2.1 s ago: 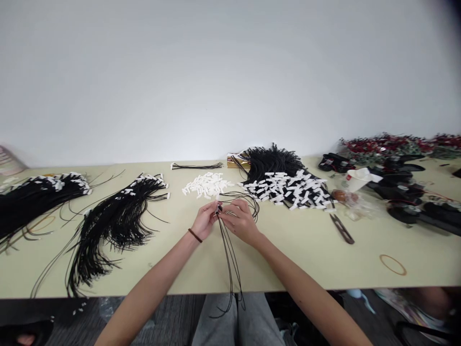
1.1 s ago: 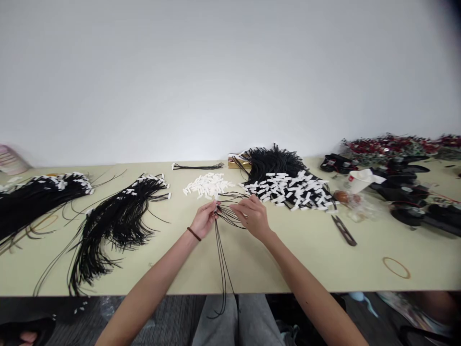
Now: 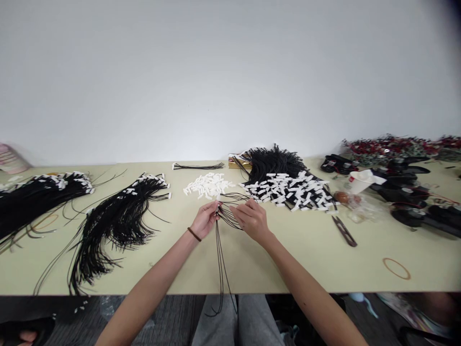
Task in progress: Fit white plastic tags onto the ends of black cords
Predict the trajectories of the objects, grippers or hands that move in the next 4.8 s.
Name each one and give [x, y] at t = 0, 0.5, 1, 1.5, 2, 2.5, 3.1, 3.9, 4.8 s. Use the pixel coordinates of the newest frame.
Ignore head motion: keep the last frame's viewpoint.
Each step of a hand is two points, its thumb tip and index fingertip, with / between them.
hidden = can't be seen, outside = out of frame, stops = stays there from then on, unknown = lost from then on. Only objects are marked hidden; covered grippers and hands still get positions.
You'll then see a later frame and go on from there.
left hand: [219, 202]/[222, 205] [219, 202]/[222, 205] [221, 203]/[223, 206] [224, 207]/[227, 210] [225, 208]/[229, 212] [226, 207]/[228, 210] [223, 205]/[227, 208] [218, 202]/[220, 205] [220, 203]/[223, 205]
right hand: [233, 210]/[230, 209] [233, 211]/[230, 210] [230, 213]/[229, 211] [232, 212]/[228, 212] [233, 212]/[229, 213] [229, 215]/[224, 212] [223, 221]/[218, 221] [273, 187]/[270, 183] [233, 210]/[234, 214]

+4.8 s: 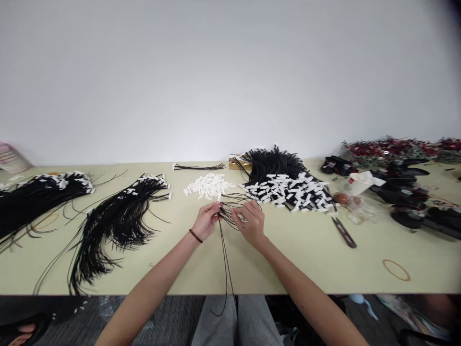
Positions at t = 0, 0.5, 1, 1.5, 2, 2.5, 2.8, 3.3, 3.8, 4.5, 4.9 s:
left hand: [221, 204]/[224, 206] [220, 203]/[224, 206] [223, 207]/[227, 213] [225, 208]/[228, 214] [212, 198]/[215, 199] [215, 198]/[217, 200] [216, 200]/[219, 202] [218, 201]/[220, 204] [218, 201]/[220, 204] [219, 202]/[222, 206] [222, 205]/[224, 210]
right hand: [233, 210]/[235, 214] [230, 211]/[232, 217] [231, 211]/[231, 215] [232, 211]/[231, 215] [223, 222]/[217, 224] [219, 226]/[213, 227] [251, 199]/[247, 199] [236, 211]/[232, 210] [235, 213]/[232, 213] [236, 210]/[233, 210] [232, 211]/[230, 213]

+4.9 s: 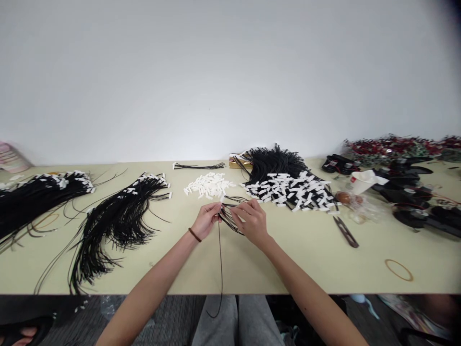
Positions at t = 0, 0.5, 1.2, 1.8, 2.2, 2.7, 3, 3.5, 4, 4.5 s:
right hand: [233, 211]/[230, 212] [232, 212]/[231, 216] [226, 219]/[217, 217] unknown

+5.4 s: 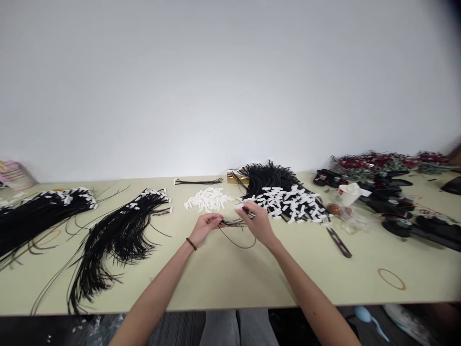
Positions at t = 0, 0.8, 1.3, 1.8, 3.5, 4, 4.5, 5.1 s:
black cord bundle with white ends: [233, 222] [268, 262] [280, 202] [272, 179] hidden hidden hidden hidden
black cord bundle with white end: hidden hidden hidden hidden hidden [120, 235] [96, 180] [232, 251]
left hand: [221, 219]/[223, 219] [228, 222]/[230, 227] [236, 244]/[240, 249] [234, 237]/[237, 240] [158, 212]/[154, 207] [143, 207]/[139, 206] [105, 184]/[109, 181] [245, 225]/[244, 227]
right hand: [239, 210]/[240, 213] [331, 339]/[330, 320] [276, 137]/[278, 145] [278, 164]/[278, 164] [230, 214]/[226, 213] [230, 227]/[225, 228] [224, 231]/[222, 233] [235, 212]/[228, 216]

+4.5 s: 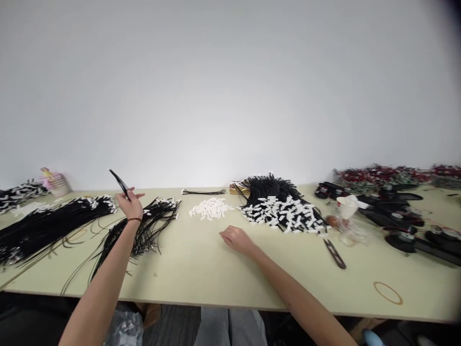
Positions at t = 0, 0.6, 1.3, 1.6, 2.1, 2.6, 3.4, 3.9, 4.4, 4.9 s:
black cord bundle with white end: [121, 185] [226, 252] [243, 260] [243, 265] [242, 266] [240, 268] [241, 274] [243, 277] [243, 277] [241, 274]
small white plastic tag: hidden hidden hidden hidden [227, 213] [229, 228] [226, 227] [227, 226] [227, 223] [226, 222]
left hand: [127, 189]/[130, 187] [238, 229]/[239, 232] [224, 221]/[227, 222] [226, 227]/[229, 230] [222, 224]/[227, 232] [225, 229]/[229, 236] [226, 227]/[227, 234] [226, 227]/[227, 232] stops
right hand: [222, 236]/[220, 238] [231, 217]/[225, 221] [223, 234]/[228, 242] [228, 222]/[228, 225] [227, 215]/[227, 216] [232, 228]/[231, 231] [232, 232]/[226, 228] [229, 236]/[224, 234] [231, 234]/[227, 232] [232, 231]/[226, 228]

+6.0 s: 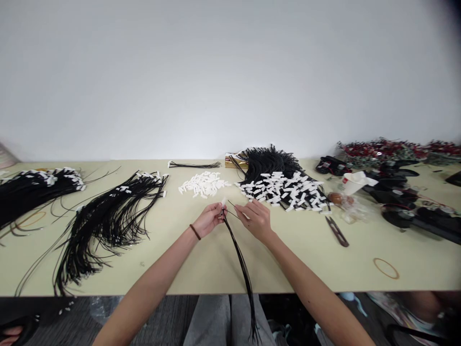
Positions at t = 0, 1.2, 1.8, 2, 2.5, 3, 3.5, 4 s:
right hand: [237, 209]/[236, 210] [237, 209]/[238, 211] [238, 209]/[237, 210] [238, 208]/[237, 210] [237, 210]/[234, 211] [236, 209]/[235, 212] [230, 217]/[222, 217] [262, 189]/[256, 191]

